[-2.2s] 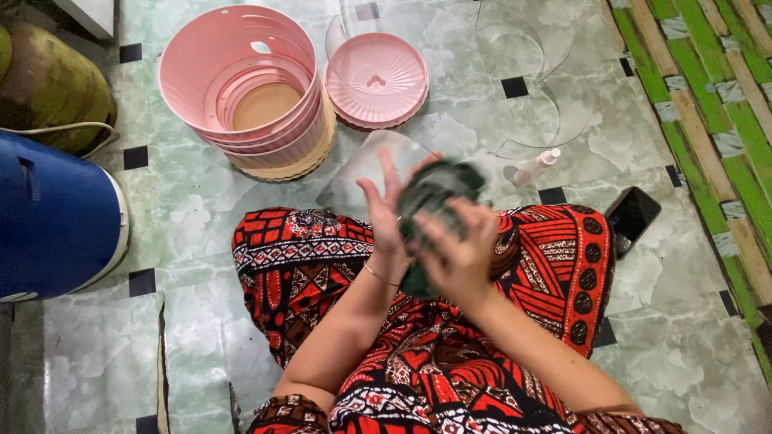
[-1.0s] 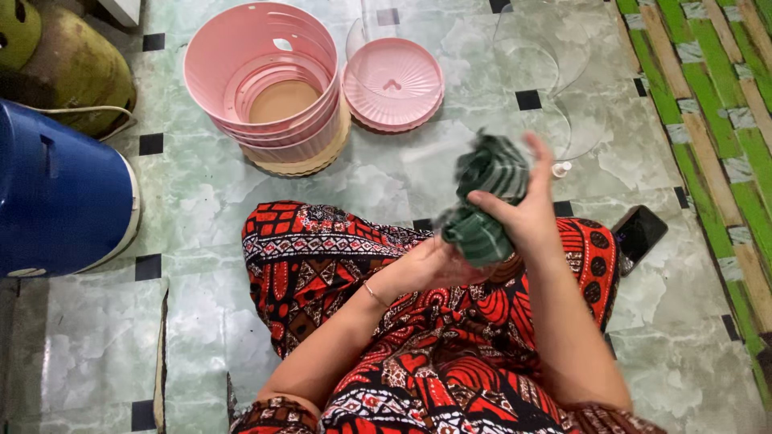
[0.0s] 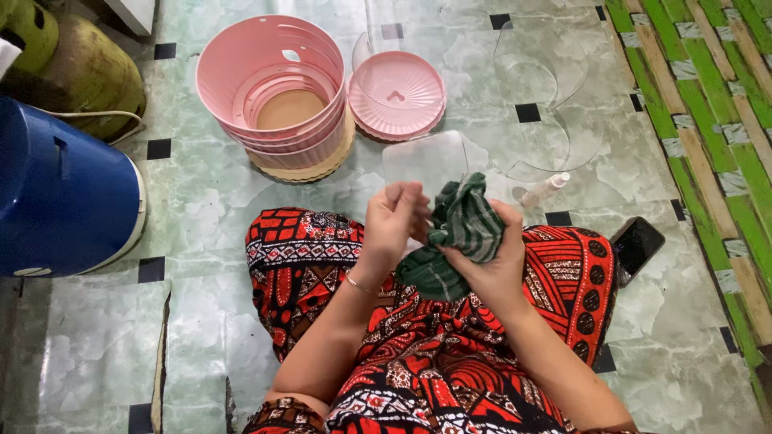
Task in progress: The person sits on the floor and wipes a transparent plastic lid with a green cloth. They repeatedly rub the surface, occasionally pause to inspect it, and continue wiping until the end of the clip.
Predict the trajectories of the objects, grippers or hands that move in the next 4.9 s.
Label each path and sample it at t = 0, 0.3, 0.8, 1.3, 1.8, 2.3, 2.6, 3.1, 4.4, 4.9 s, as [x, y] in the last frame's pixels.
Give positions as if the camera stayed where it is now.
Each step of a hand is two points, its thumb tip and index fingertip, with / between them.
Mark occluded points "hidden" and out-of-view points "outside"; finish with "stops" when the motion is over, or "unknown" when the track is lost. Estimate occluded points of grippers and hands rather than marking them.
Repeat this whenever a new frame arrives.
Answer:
green checked cloth: [458, 235] [494, 192] [459, 257] [470, 223] [573, 174] [475, 247] [461, 249] [477, 251] [522, 289] [534, 236]
curved clear plastic lid: [432, 193] [450, 221] [435, 216] [433, 210] [453, 241] [448, 212] [427, 194] [445, 210] [439, 291] [455, 171]
left hand: [414, 187]/[425, 203] [455, 246]/[445, 252] [418, 205]/[429, 224] [425, 217]/[429, 233] [448, 252]/[445, 265] [435, 221]/[438, 233] [407, 200]/[419, 216] [434, 214]/[435, 230] [449, 268]/[419, 239] [394, 143]/[396, 184]
right hand: [446, 246]/[490, 203] [487, 190]/[524, 151] [453, 267]/[497, 230] [458, 244]/[508, 216] [575, 174]/[630, 169] [467, 244]/[486, 193] [449, 249]/[462, 219] [462, 227]/[463, 215] [498, 300]/[494, 282] [569, 219]/[545, 202]

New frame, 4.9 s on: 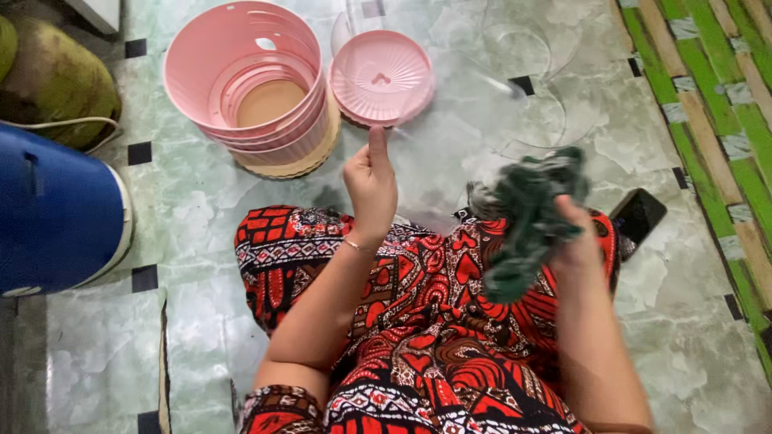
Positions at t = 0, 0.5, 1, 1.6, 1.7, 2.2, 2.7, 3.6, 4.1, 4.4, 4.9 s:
green checked cloth: [528, 217] [475, 227] [460, 235] [517, 220] [511, 220] [442, 267] [446, 257] [464, 259] [458, 260] [462, 268] [402, 231]
curved clear plastic lid: [440, 157] [454, 168] [444, 167] [481, 208] [462, 213] [428, 188] [419, 178] [446, 191] [440, 196] [411, 215] [394, 206]
left hand: [372, 132]/[381, 175] [444, 181]/[448, 201] [427, 192]/[436, 208] [453, 232]/[454, 215] [474, 233]/[471, 233] [419, 156]/[421, 181] [392, 155]/[403, 177] [438, 221]/[435, 238] [424, 204]/[432, 222] [373, 174]/[450, 176] [360, 181]/[423, 153]
right hand: [563, 198]/[538, 180] [465, 207]/[475, 195] [450, 227]/[458, 214] [524, 189]/[525, 177] [511, 188]/[516, 176] [424, 277]/[448, 266] [430, 264]/[455, 254] [460, 238]/[468, 224] [455, 250]/[460, 236] [452, 253]/[462, 231] [394, 261]/[383, 234]

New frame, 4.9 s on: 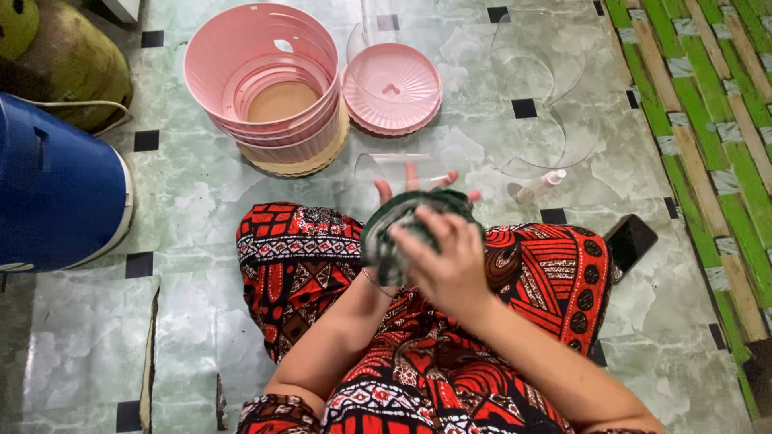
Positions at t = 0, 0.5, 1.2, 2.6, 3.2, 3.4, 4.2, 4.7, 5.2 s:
green checked cloth: [414, 229] [413, 247] [426, 221] [458, 183] [447, 206] [455, 178] [428, 188] [451, 184] [454, 185]
curved clear plastic lid: [404, 205] [395, 196] [401, 178] [426, 179] [433, 179] [424, 191] [400, 201] [418, 200] [422, 198]
left hand: [375, 177]/[437, 156] [347, 178]/[403, 150] [368, 182]/[430, 152] [389, 220]/[457, 187] [372, 192]/[435, 162] [400, 208]/[442, 188] [404, 209]/[419, 183] [434, 219]/[439, 188] [426, 222]/[430, 193]
right hand: [402, 257]/[396, 230] [405, 272]/[390, 252] [419, 240]/[408, 219] [460, 182]/[455, 156] [424, 232]/[422, 211] [445, 171]/[445, 142] [426, 186]/[423, 161] [445, 193]/[447, 168] [442, 192]/[446, 168]

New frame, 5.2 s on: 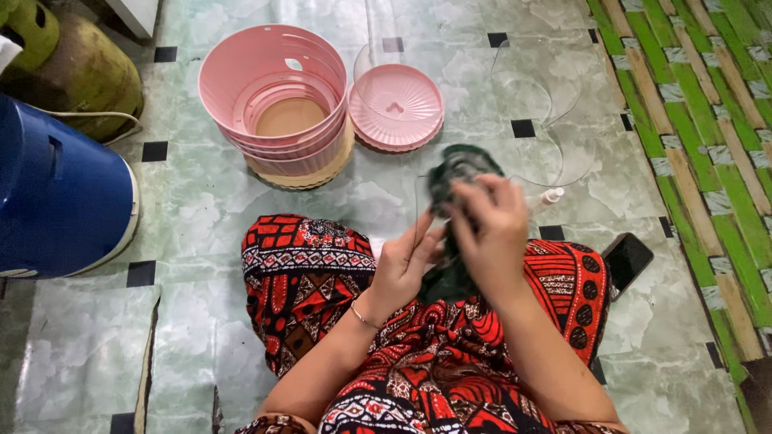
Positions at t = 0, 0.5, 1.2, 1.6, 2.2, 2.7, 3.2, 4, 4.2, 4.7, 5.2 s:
green checked cloth: [458, 205] [460, 207] [470, 252] [435, 256] [416, 256] [440, 228] [425, 265] [496, 231] [502, 235] [475, 251] [445, 245]
curved clear plastic lid: [428, 217] [428, 219] [451, 198] [464, 226] [473, 216] [455, 216] [466, 215] [441, 233] [444, 229] [433, 257] [435, 258]
left hand: [432, 240]/[435, 213] [424, 232]/[433, 198] [413, 196]/[414, 174] [383, 211]/[399, 202] [387, 219]/[409, 200] [406, 241]/[391, 205] [416, 253]/[400, 206] [416, 265]/[393, 227] [424, 266]/[394, 229] [398, 219]/[434, 191] [418, 220]/[459, 201]
right hand: [448, 211]/[451, 188] [459, 203]/[464, 185] [454, 236]/[458, 210] [414, 280]/[402, 241] [409, 236]/[411, 223] [439, 218]/[435, 200] [415, 243]/[416, 229] [491, 206]/[511, 184] [502, 203]/[535, 185] [477, 214]/[494, 196] [428, 251]/[428, 227]

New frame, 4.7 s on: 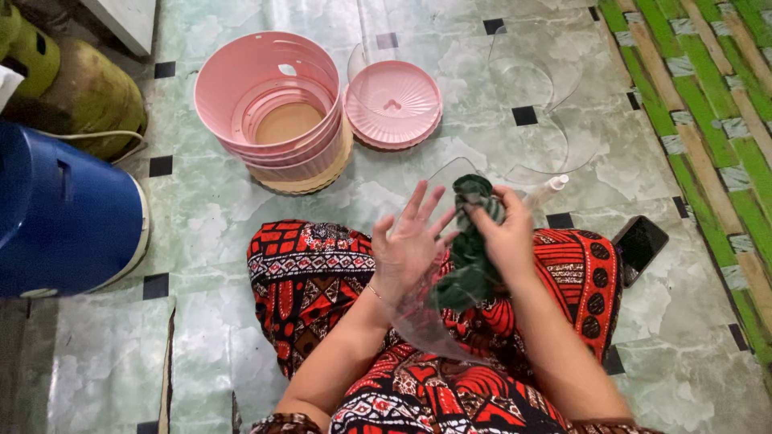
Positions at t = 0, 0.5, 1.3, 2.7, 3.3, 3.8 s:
green checked cloth: [470, 245] [439, 240] [435, 240] [502, 238] [466, 207] [492, 215]
curved clear plastic lid: [428, 253] [431, 253] [419, 259] [453, 253] [416, 216] [433, 205]
left hand: [390, 217]/[426, 187] [411, 217]/[452, 195] [404, 254]/[424, 203] [451, 238]/[437, 223] [453, 245]/[468, 222] [452, 243]/[466, 199]
right hand: [470, 207]/[487, 187] [423, 247]/[421, 224] [427, 242]/[425, 222] [495, 231]/[480, 198] [462, 213]/[462, 189] [514, 196]/[512, 163]

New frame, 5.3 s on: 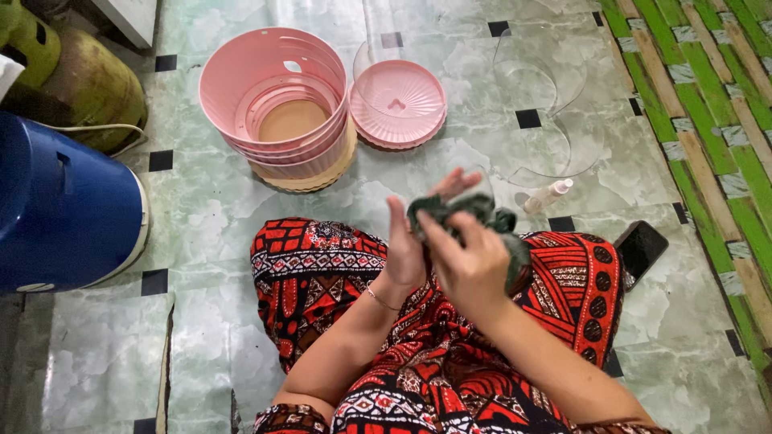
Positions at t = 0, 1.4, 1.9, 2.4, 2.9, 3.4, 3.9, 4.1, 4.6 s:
green checked cloth: [470, 227] [530, 253] [535, 248] [500, 237] [474, 224] stops
curved clear plastic lid: [440, 223] [429, 95] [409, 110] [409, 103] stops
curved clear plastic lid: [573, 149] [573, 149] [573, 149] [575, 160] [578, 145] [511, 200] [476, 210] [474, 200] [475, 207]
small spray bottle: [548, 195] [548, 195] [548, 195] [548, 195] [548, 195] [548, 195] [557, 201] [547, 185] [529, 186]
left hand: [388, 195]/[462, 166] [436, 112]/[444, 104] [404, 131]/[416, 116] [510, 186]/[525, 170] [499, 159]/[504, 158] [453, 200]/[452, 162] [446, 232]/[463, 200] [439, 229]/[454, 193] [441, 212]/[452, 201]
right hand: [438, 240]/[428, 214] [506, 238]/[497, 230] [499, 233]/[490, 228] [487, 222]/[479, 214] [520, 214]/[508, 205] [528, 215]/[521, 195] [537, 196]/[579, 186] [527, 181]/[545, 175] [524, 171]/[519, 201]

